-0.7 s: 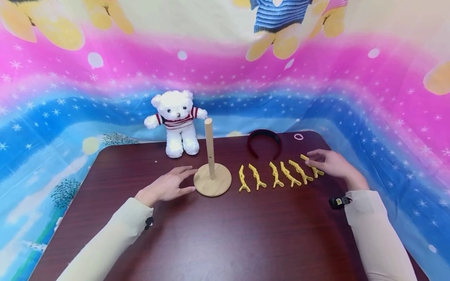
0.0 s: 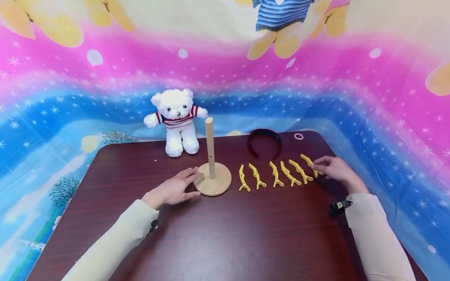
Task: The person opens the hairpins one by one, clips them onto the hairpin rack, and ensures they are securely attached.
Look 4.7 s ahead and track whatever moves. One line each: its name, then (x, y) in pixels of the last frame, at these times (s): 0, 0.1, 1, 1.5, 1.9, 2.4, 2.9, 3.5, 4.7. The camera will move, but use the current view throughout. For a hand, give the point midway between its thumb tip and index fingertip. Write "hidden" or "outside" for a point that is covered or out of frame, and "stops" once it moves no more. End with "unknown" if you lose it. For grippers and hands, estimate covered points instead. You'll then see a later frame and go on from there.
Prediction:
yellow hair clip: (310, 164) (310, 164) (310, 164) (311, 164) (310, 164) (311, 164) (311, 162) (303, 158) (267, 163)
right hand: (315, 165) (316, 166) (318, 171) (318, 173) (318, 174) (319, 174) (319, 171) (311, 167) (277, 172)

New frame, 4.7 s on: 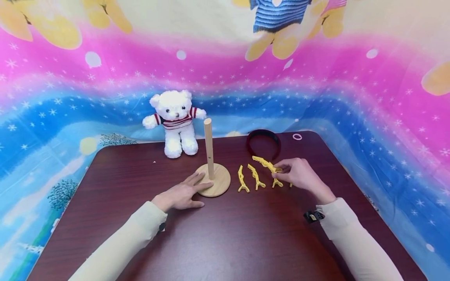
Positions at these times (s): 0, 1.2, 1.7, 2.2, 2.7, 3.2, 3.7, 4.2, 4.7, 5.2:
yellow hair clip: (266, 164) (235, 169) (226, 171) (218, 172) (215, 170) stops
right hand: (276, 173) (246, 178) (239, 180) (230, 179) (225, 177) (222, 176) (223, 176) (223, 176) (226, 175) (238, 170)

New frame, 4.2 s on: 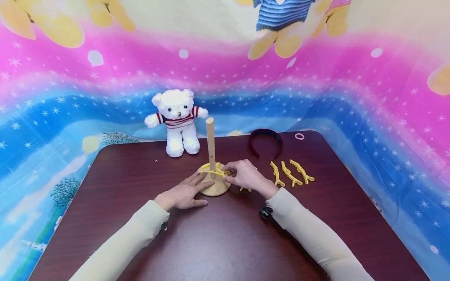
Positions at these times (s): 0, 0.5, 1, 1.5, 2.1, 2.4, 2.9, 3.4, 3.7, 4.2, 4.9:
right hand: (225, 176) (227, 174) (240, 170) (255, 166) (270, 166) (279, 166) (294, 168) (303, 171) (307, 171) (310, 175) (310, 180)

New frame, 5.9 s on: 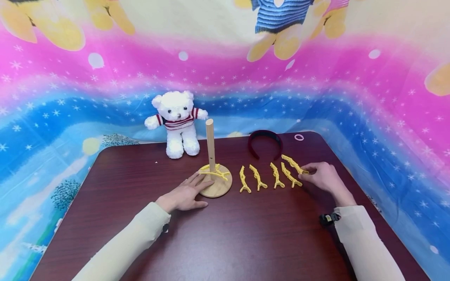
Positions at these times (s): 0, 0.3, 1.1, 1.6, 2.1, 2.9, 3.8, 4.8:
yellow hair clip: (293, 164) (285, 162) (256, 163) (244, 164) (233, 163) (218, 164) (213, 163) (213, 163)
right hand: (303, 173) (296, 172) (268, 172) (256, 173) (245, 172) (230, 172) (224, 170) (224, 170)

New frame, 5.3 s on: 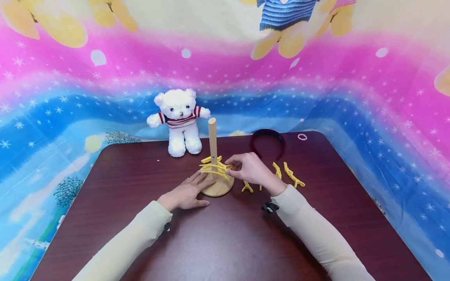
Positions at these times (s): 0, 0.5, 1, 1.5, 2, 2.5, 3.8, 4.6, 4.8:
yellow hair clip: (292, 174) (292, 174) (292, 174) (292, 174) (292, 174) (292, 174) (290, 173) (279, 163) (272, 163)
right hand: (228, 170) (236, 168) (251, 166) (271, 165) (288, 170) (297, 178) (298, 184) (288, 174) (283, 172)

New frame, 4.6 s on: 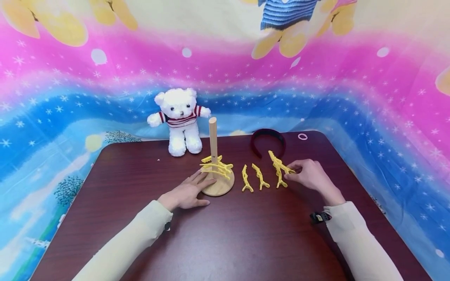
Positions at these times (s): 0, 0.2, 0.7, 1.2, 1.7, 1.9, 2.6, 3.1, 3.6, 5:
yellow hair clip: (279, 163) (273, 162) (257, 159) (241, 159) (234, 162) (234, 161) (226, 160) (220, 158) stops
right hand: (289, 174) (283, 171) (268, 168) (253, 168) (247, 168) (248, 167) (239, 164) (233, 162) stops

